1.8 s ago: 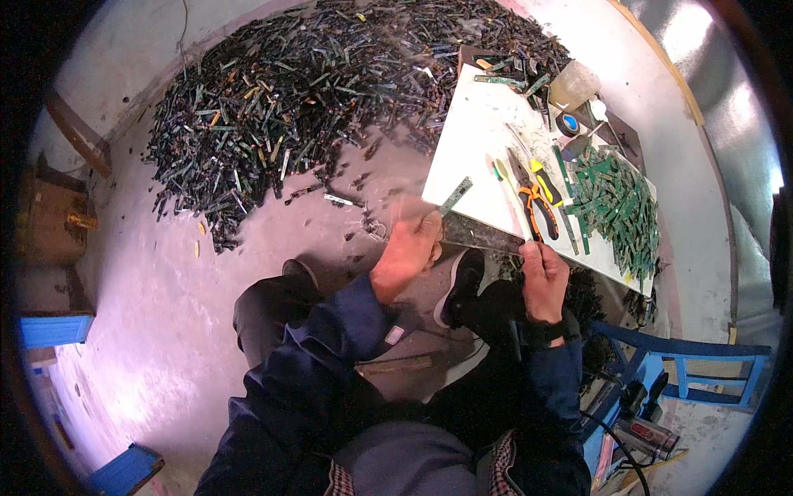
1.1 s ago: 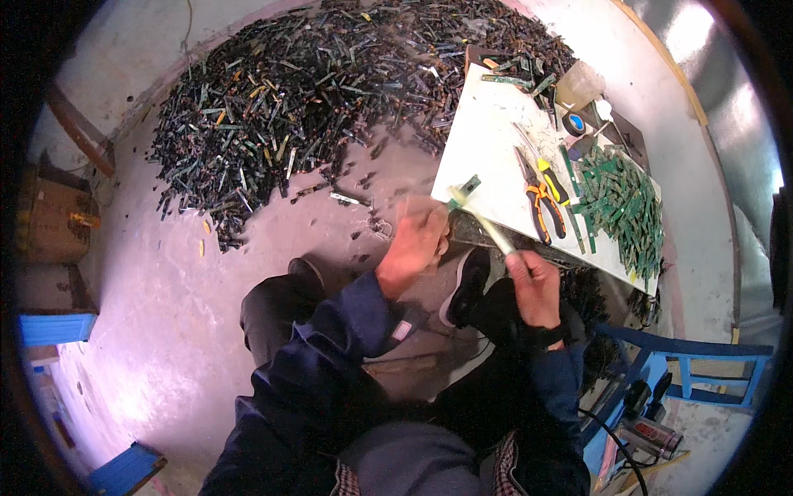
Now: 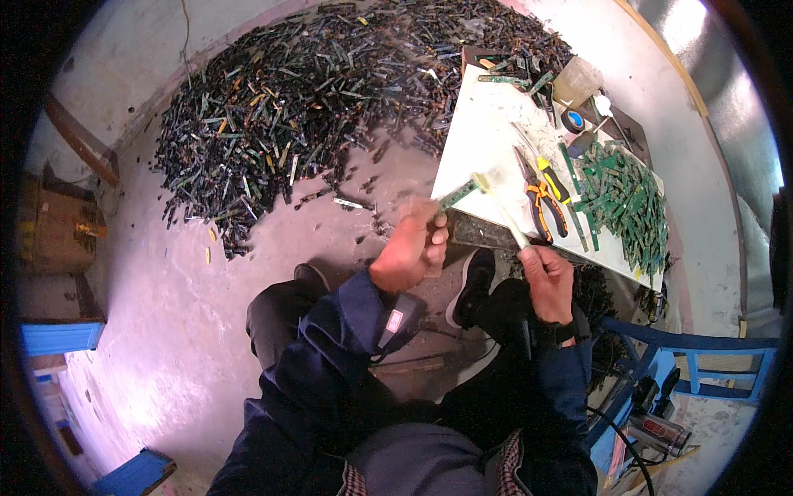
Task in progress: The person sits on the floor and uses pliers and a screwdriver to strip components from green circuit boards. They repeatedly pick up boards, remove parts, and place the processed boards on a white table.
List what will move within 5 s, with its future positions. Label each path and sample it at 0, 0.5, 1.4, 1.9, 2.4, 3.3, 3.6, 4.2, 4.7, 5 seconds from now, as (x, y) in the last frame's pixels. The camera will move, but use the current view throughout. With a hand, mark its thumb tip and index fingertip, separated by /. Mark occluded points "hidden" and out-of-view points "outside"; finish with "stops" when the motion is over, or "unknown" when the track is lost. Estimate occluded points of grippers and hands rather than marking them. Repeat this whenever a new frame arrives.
green circuit board strip: (457, 195) (465, 200) (462, 194) (493, 227) (459, 246) (477, 210) (454, 193) (457, 194) (450, 194) (450, 194)
pale green toothbrush: (506, 216) (507, 212) (502, 218) (534, 178) (456, 219) (491, 184) (507, 199) (495, 214) (485, 209) (488, 208)
left hand: (436, 203)/(438, 223) (444, 209)/(444, 225) (447, 209)/(450, 222) (466, 233)/(460, 250) (447, 218)/(449, 236) (467, 225)/(462, 260) (445, 209)/(446, 235) (445, 209)/(445, 234) (434, 201)/(445, 218) (433, 203)/(435, 224)
right hand: (523, 253)/(518, 256) (531, 253)/(520, 257) (528, 249)/(523, 255) (528, 222)/(525, 223) (479, 258)/(476, 259) (483, 225)/(477, 222) (519, 240)/(509, 237) (518, 242)/(512, 248) (508, 245)/(503, 253) (510, 244)/(503, 253)

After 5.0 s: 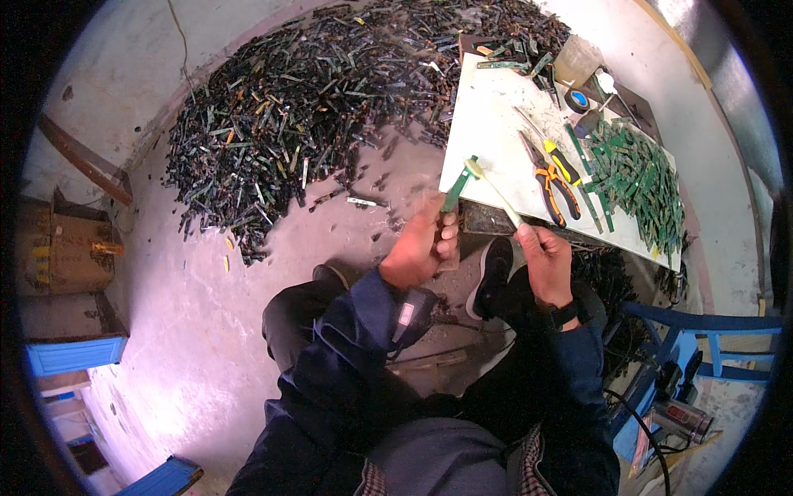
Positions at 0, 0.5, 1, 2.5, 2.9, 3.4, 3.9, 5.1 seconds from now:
pale green toothbrush: (498, 196) (508, 190) (491, 211) (505, 202) (505, 201) (517, 199) (507, 206) (523, 187)
right hand: (522, 230)/(517, 240) (528, 227)/(523, 236) (527, 238)/(522, 247) (530, 232)/(526, 249) (529, 232)/(525, 248) (536, 233)/(532, 239) (534, 233)/(532, 249) (537, 224)/(534, 229)

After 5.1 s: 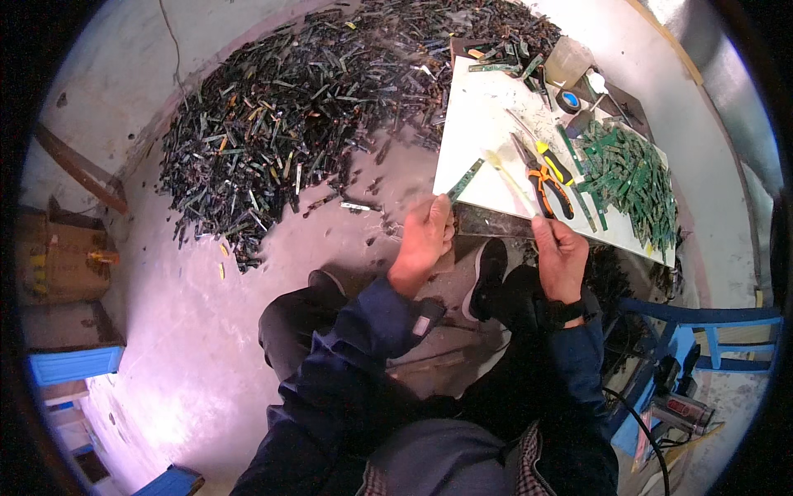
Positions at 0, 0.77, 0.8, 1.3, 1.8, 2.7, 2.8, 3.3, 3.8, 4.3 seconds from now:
green circuit board strip: (465, 182) (468, 186) (467, 187) (484, 188) (555, 202) hidden hidden hidden hidden hidden
pale green toothbrush: (517, 188) (615, 73) (612, 70) (584, 56) stops
left hand: (444, 197)/(452, 218) (445, 202)/(449, 227) (443, 202)/(447, 228) (453, 201)/(456, 229) (471, 244)/(469, 272) (425, 265)/(417, 273) (416, 269)/(408, 277) (399, 253)/(394, 257) (388, 240)/(383, 240) (379, 224)/(376, 228)
right hand: (531, 225)/(528, 230) (632, 99)/(627, 106) (628, 92)/(624, 98) (566, 136)/(558, 152) (541, 202)/(533, 210) (614, 263)/(608, 260) (617, 265)/(611, 261) (622, 281)/(620, 271) (630, 291)/(627, 286) (622, 277)/(625, 282)

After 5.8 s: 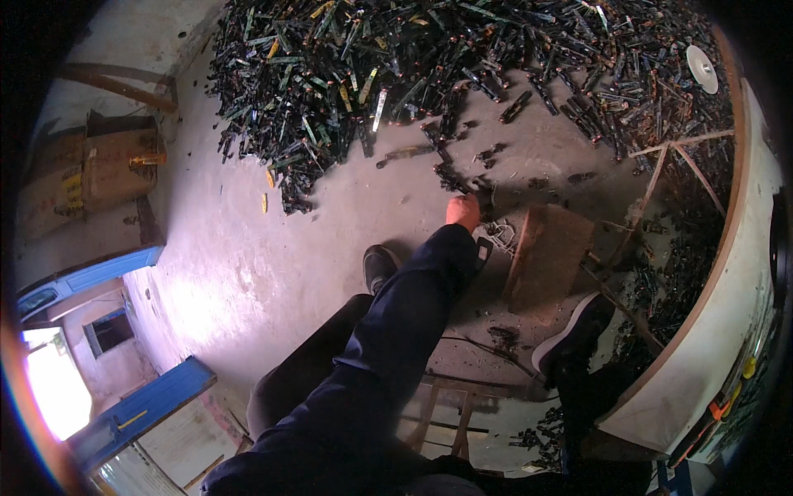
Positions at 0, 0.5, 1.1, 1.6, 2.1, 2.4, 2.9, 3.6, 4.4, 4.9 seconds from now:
circuit board strip with black components: hidden hidden (489, 210) (479, 414) outside (498, 479) (499, 491) (506, 494) outside outside
left hand: (473, 203)/(468, 203) (475, 205)/(470, 203) (496, 212)/(495, 237) (486, 412)/(485, 407) (457, 495)/(469, 487) (446, 471)/(462, 468) (459, 463)/(470, 463) (497, 474)/(513, 469) (485, 454)/(493, 462) outside/(488, 491)

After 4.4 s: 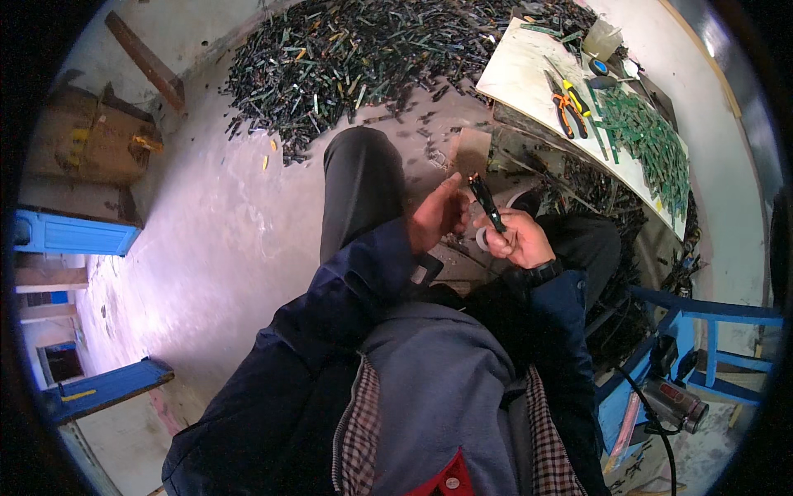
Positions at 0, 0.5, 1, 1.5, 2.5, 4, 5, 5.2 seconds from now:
circuit board strip with black components: (486, 202) (480, 209) (485, 216) (479, 224) (481, 202) stops
left hand: (453, 175)/(465, 206) (466, 191)/(473, 226) (460, 179)/(475, 216) (468, 199)/(470, 236) (463, 196)/(475, 229) (472, 201)/(482, 221) stops
right hand: (504, 214)/(481, 224) (495, 218)/(473, 231) (502, 221)/(490, 237) (503, 220)/(499, 229) (491, 204)/(485, 206) (492, 199)/(482, 202) (516, 180)/(510, 182) (573, 161)/(583, 157)

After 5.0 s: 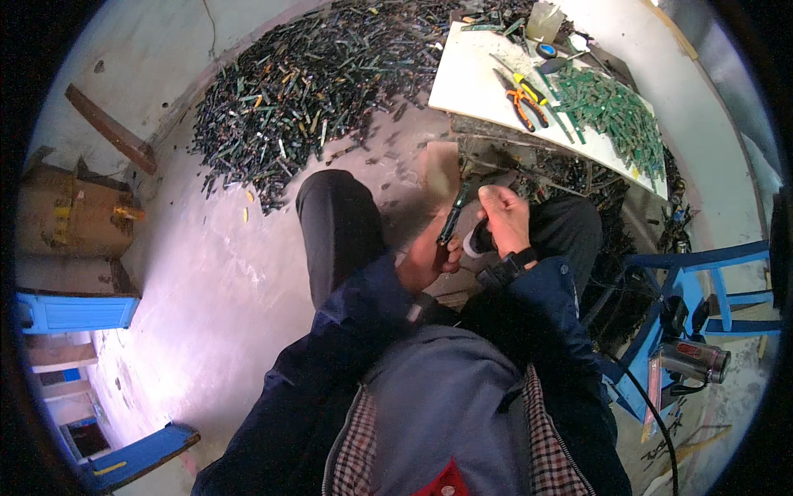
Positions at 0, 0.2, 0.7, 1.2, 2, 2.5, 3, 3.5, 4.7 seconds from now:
circuit board strip with black components: (452, 218) (456, 214) (444, 210) (441, 208) (439, 208) (439, 206) (440, 204) (440, 207) (446, 214)
orange and black pliers: (517, 97) (517, 97) (519, 100) (497, 207) (467, 250) (453, 263) (452, 264) (457, 260) (462, 262)
left hand: (440, 215)/(462, 230) (443, 212)/(465, 232) (429, 207)/(441, 242) (425, 203)/(442, 226) (423, 208)/(454, 217) (426, 210)/(454, 220) (428, 211)/(449, 232) (432, 215)/(447, 243) (444, 238)/(442, 249)
right hand: (485, 187)/(479, 190) (537, 154)/(546, 147) (518, 116)/(535, 115) (501, 254)/(484, 231) (469, 275)/(458, 263) (461, 286)/(447, 273) (463, 284)/(447, 274) (465, 276)/(450, 275) (459, 275)/(454, 276)

